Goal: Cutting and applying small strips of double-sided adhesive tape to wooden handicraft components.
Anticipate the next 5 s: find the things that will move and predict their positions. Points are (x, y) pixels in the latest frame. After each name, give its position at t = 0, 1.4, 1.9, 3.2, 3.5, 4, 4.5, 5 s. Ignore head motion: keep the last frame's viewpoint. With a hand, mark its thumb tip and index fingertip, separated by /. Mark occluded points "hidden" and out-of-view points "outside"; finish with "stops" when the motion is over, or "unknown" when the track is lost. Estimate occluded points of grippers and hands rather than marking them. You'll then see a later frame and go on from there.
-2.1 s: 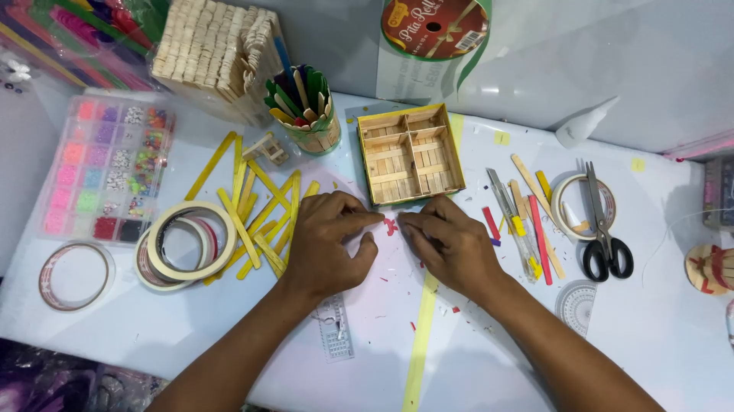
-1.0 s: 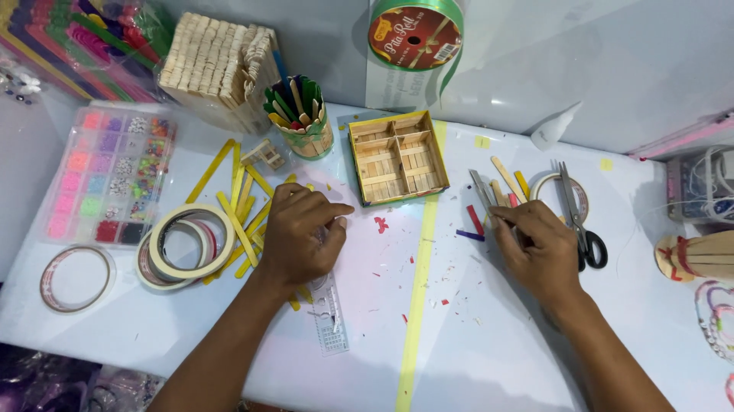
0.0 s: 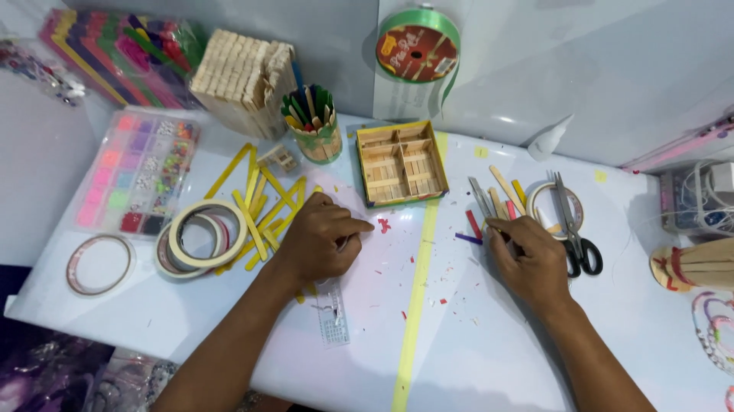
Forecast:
left hand: (352, 232)/(371, 232) (357, 233)/(383, 229) (360, 233)/(386, 229) (382, 240)/(384, 223) (385, 240)/(387, 223) (377, 241)/(381, 229) (381, 238)/(386, 232) (378, 244)/(380, 241)
right hand: (494, 228)/(485, 222) (481, 228)/(475, 223) (481, 228)/(474, 225) (478, 229)/(473, 223) (480, 228)/(473, 223) (477, 228)/(470, 223) (430, 238)/(425, 232) (395, 242)/(385, 230)

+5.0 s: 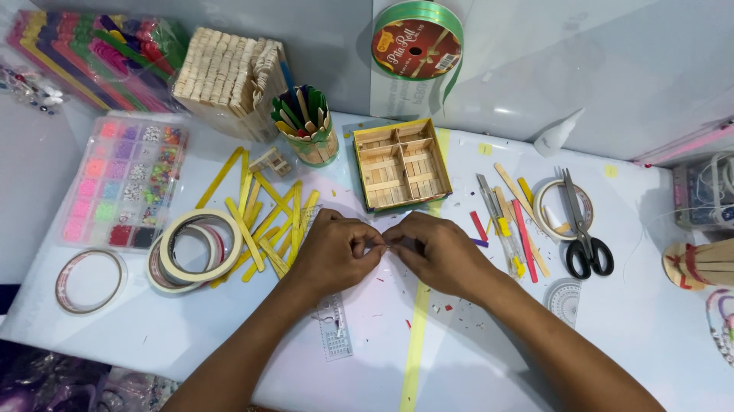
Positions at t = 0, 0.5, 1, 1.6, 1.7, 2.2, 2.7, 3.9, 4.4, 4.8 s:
white double-sided tape roll: (564, 209) (564, 209) (564, 209) (564, 209) (564, 209) hidden hidden (449, 225) (425, 245) (448, 215)
small red craft stick piece: (384, 243) (385, 227) (426, 238) (438, 241) (428, 232) (358, 210) hidden hidden hidden hidden
left hand: (379, 251)/(381, 248) (379, 223)/(384, 233) (415, 237)/(417, 247) (427, 238)/(430, 239) (415, 231)/(419, 231) (346, 214)/(348, 217) (434, 202)/(432, 207) (437, 274)/(435, 270) (405, 272)/(402, 276) (412, 263)/(413, 267)
right hand: (397, 249)/(386, 236) (413, 236)/(410, 215) (430, 243)/(424, 232) (446, 236)/(435, 247) (471, 211)/(458, 220) (527, 187)/(518, 186) (591, 247)/(604, 259) (487, 220)/(468, 234) (440, 250)/(422, 233) (436, 241)/(429, 223)

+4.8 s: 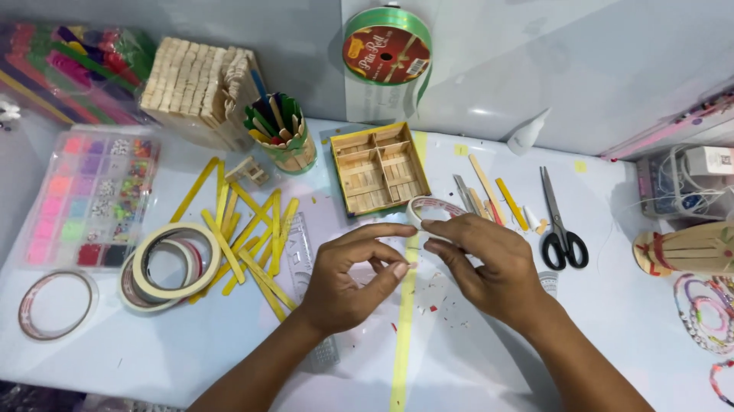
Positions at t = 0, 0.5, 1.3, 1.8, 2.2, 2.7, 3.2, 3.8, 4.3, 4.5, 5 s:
white double-sided tape roll: (438, 215) (427, 238) (431, 239) (421, 250) (422, 249) (421, 251) (426, 245) (416, 247) stops
small red craft stick piece: hidden (401, 248) (361, 220) (397, 240) (402, 239) (400, 243) (401, 238) (403, 252) stops
left hand: (404, 265)/(405, 269) (392, 249)/(398, 251) (356, 225)/(359, 220) (388, 235)/(393, 237) (396, 240)/(398, 239) (394, 244)/(397, 245) (392, 240)/(395, 240) (396, 251)/(399, 248) stops
right hand: (428, 242)/(419, 224) (417, 254)/(409, 243) (437, 246)/(431, 234) (418, 253)/(413, 242) (418, 251)/(414, 240) (414, 253)/(409, 241) (424, 247)/(418, 236) (423, 253)/(414, 244) stops

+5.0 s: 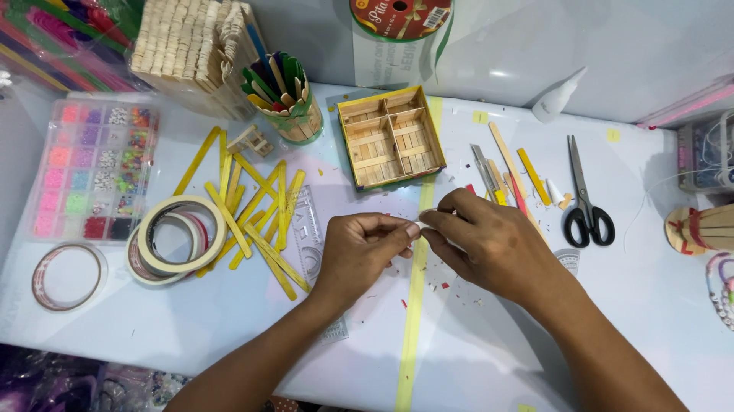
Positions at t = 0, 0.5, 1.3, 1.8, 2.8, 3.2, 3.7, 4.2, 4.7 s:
white double-sided tape roll: (428, 224) (435, 214) (455, 188) (455, 187) (453, 207) (452, 205) (447, 200) (452, 201) (461, 210)
black-handled scissors: (583, 201) (583, 201) (583, 201) (583, 201) (583, 201) (584, 201) (577, 298) (481, 306) (458, 279)
small red craft stick piece: (417, 232) (411, 228) (419, 233) (417, 228) hidden hidden (428, 231) (431, 236) (436, 241)
left hand: (411, 229)/(414, 228) (404, 229)/(406, 223) (410, 234)/(419, 236) (411, 228)/(417, 229) (427, 239)/(429, 241) (428, 239)/(430, 241) (423, 234)/(426, 235) (427, 237)/(428, 241) (436, 245)/(433, 250)
right hand: (435, 231)/(425, 221) (438, 233)/(429, 216) (432, 203)/(444, 215) (424, 211)/(435, 218) (580, 222)/(598, 194) (575, 235)/(586, 208) (573, 346)/(555, 290) (483, 349)/(468, 314) (457, 321)/(445, 284)

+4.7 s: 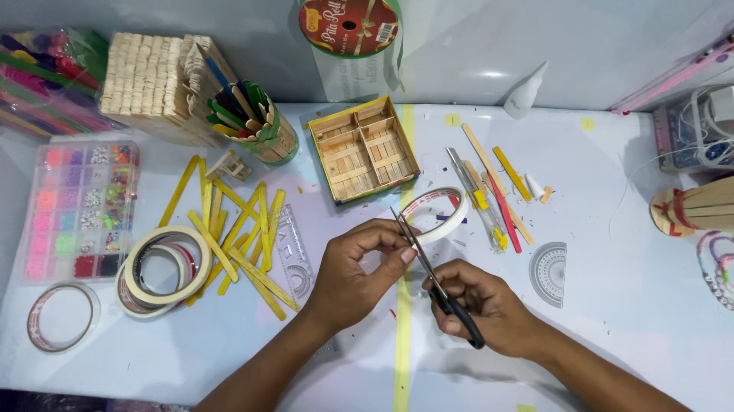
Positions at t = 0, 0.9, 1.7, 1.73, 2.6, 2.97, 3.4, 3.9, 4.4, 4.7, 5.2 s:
white double-sided tape roll: (434, 214) (395, 188) (413, 199) (414, 199) (433, 214) (433, 214) (430, 213) (429, 212) (426, 211) (425, 211) (438, 233)
black-handled scissors: (436, 284) (463, 312) (462, 314) (463, 314) (435, 283) (433, 282) (431, 280) (429, 279) (426, 277) (433, 284) (517, 251)
small red craft stick piece: (413, 247) (393, 231) (403, 237) (403, 237) hidden hidden hidden hidden hidden hidden hidden
left hand: (412, 252)/(410, 256) (390, 234)/(389, 235) (396, 241)/(398, 245) (397, 242)/(399, 246) (413, 255)/(409, 261) (411, 255)/(409, 261) (409, 254)/(408, 260) (407, 254)/(406, 261) (405, 257)/(403, 263) (404, 254)/(402, 260) (413, 268)/(413, 270)
right hand: (441, 325)/(429, 289) (472, 355)/(451, 321) (484, 358)/(447, 325) (482, 358)/(447, 325) (443, 322)/(421, 291) (439, 326)/(418, 288) (436, 323)/(421, 285) (434, 323)/(420, 286) (433, 321)/(419, 285) (451, 324)/(422, 298) (486, 270)/(498, 243)

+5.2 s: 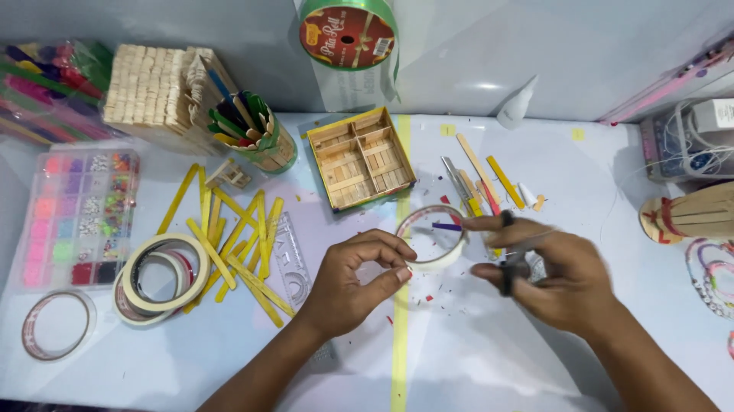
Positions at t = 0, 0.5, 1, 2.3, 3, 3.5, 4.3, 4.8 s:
white double-sided tape roll: (432, 238) (492, 224) (494, 241) (491, 246) stops
black-handled scissors: (508, 254) (517, 258) (495, 250) (443, 227) (425, 281) (422, 280) (422, 277) (432, 263)
left hand: (409, 272)/(409, 274) (397, 246)/(401, 249) (402, 250)/(406, 243) (390, 252)/(387, 220) (390, 253)/(364, 193) (392, 255)/(367, 193) (389, 255)/(369, 198) (389, 246)/(386, 230)
right hand: (480, 274)/(491, 248) (516, 261)/(512, 239) (472, 274)/(480, 244) (409, 264)/(424, 225) (426, 322)/(410, 291) (423, 322)/(408, 292) (421, 319)/(408, 287) (430, 305)/(416, 272)

